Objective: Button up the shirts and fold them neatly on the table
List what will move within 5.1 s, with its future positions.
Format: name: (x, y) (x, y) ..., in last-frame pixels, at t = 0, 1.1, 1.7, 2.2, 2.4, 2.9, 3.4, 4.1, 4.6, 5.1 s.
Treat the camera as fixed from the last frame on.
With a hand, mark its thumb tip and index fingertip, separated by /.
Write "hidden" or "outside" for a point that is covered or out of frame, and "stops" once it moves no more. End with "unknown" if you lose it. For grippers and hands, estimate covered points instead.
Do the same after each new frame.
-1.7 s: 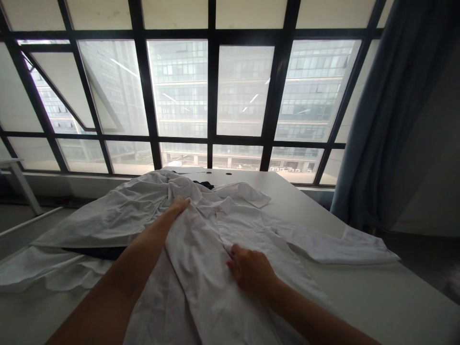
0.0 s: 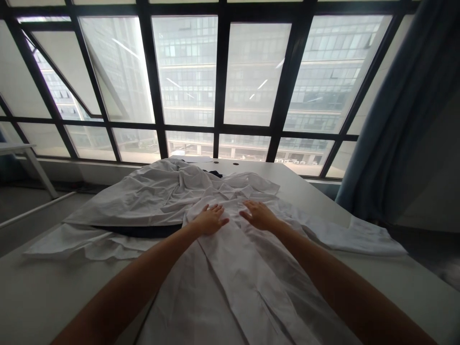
white long-sleeved shirt: (236, 261) (242, 251) (244, 252) (245, 245) (244, 244) (244, 249) (241, 259) (241, 248) (245, 245) (241, 250)
left hand: (227, 219)/(225, 210) (206, 197)/(202, 198) (216, 206)/(215, 198) unknown
right hand: (240, 214)/(242, 203) (271, 277)/(258, 247) (306, 291)/(286, 271) (288, 288)/(296, 282) (286, 283)/(287, 273) (271, 255)/(267, 243) (277, 313)/(258, 269) (295, 290)/(291, 276) (324, 318)/(332, 315) (294, 278)/(302, 279)

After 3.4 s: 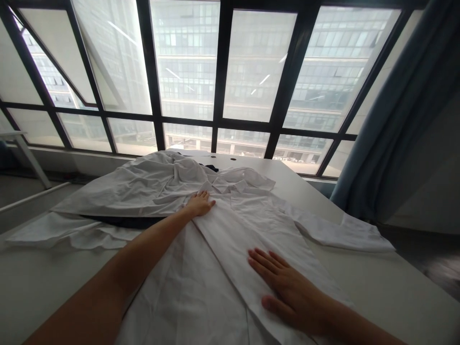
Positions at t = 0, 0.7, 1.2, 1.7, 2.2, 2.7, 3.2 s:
white long-sleeved shirt: (231, 251) (233, 241) (236, 238) (233, 243) (234, 239) (232, 236) (235, 239)
left hand: (214, 201)/(210, 195) (209, 185)/(204, 186) (204, 180)/(202, 185) (207, 179)/(204, 179) (218, 201)/(212, 193) stops
right hand: (261, 303)/(246, 261) (282, 282)/(279, 269) (308, 309)/(315, 306) (281, 271)/(289, 271) (237, 290)/(227, 251) (226, 255)/(221, 232) (275, 199)/(275, 190)

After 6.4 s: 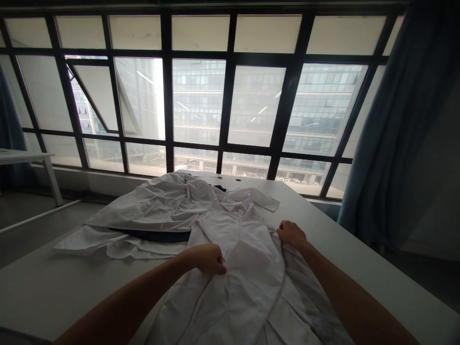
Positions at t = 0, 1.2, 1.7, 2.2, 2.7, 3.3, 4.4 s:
white long-sleeved shirt: (243, 264) (239, 246) (241, 246) (238, 240) (239, 256) stops
left hand: (223, 273)/(216, 276) (217, 267)/(215, 272) (217, 264)/(216, 268) (217, 269)/(213, 273) (216, 269)/(208, 274) (219, 269)/(205, 270) (244, 273)/(244, 251)
right hand: (279, 231)/(280, 232) (264, 202)/(261, 205) (266, 208)/(261, 207) unknown

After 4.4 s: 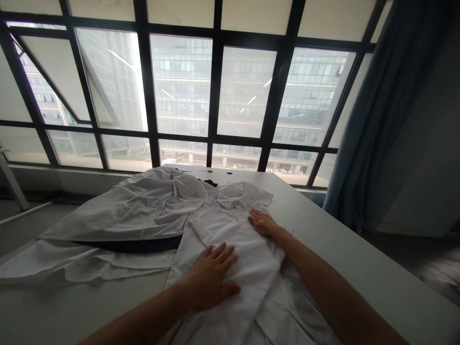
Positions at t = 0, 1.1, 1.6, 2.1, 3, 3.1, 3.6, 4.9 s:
white long-sleeved shirt: (231, 264) (237, 258) (236, 260) (236, 254) (231, 253) (232, 251) (231, 253) (235, 255)
left hand: (241, 286)/(239, 257) (212, 205)/(207, 198) (213, 200)/(209, 202) (213, 195)/(212, 194) (217, 213)/(211, 206) (217, 214)/(211, 207) (228, 254)/(225, 237) (182, 253)/(178, 246)
right hand: (249, 217)/(250, 212) (252, 210)/(255, 206) (258, 207)/(259, 200) (255, 201)/(258, 200) (241, 213)/(242, 206) (240, 213)/(242, 207) (237, 242)/(239, 229) (290, 251)/(298, 238)

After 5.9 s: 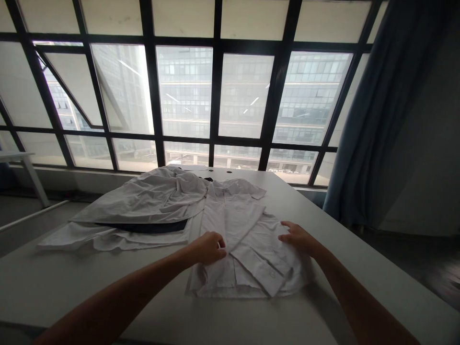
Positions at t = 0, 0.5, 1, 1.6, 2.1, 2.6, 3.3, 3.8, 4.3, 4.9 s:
white long-sleeved shirt: (237, 238) (236, 238) (224, 235) (227, 235) (229, 233) (227, 234) (227, 235) (231, 238) (233, 234) (232, 229)
left hand: (224, 254)/(224, 251) (222, 256)/(223, 254) (222, 257)/(224, 258) (233, 258)/(234, 251) (244, 311)/(246, 280) (243, 282)/(243, 285) (238, 270)/(236, 272) (216, 220)/(218, 222) (238, 213)/(237, 207) (231, 214)/(235, 214)
right hand: (280, 237)/(281, 223) (274, 233)/(271, 222) (235, 261)/(226, 253) (236, 251)/(234, 244) (248, 248)/(248, 243) (252, 244)/(253, 248) (234, 210)/(235, 203) (240, 199)/(240, 201) (238, 201)/(238, 194) (244, 188)/(242, 190)

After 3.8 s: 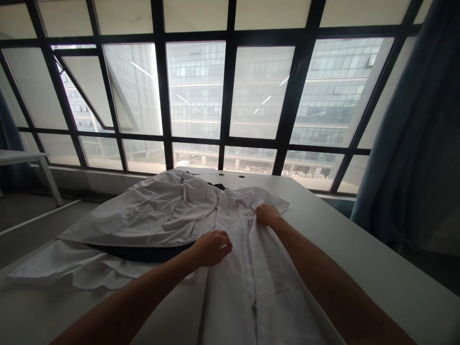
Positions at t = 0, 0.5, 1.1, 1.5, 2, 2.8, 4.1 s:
white long-sleeved shirt: (248, 265) (251, 262) (250, 255) (245, 249) (245, 251) (248, 277) (261, 281)
left hand: (231, 248)/(233, 250) (260, 237)/(257, 227) (250, 237)/(255, 236) (246, 235)/(251, 233) (245, 237)/(247, 237) outside/(241, 309) (254, 298)/(259, 290)
right hand: (259, 215)/(258, 217) (256, 217)/(256, 207) (262, 199)/(260, 202) (253, 196)/(251, 198) (253, 198)/(254, 199) (261, 282)/(255, 265) (292, 323)/(284, 330)

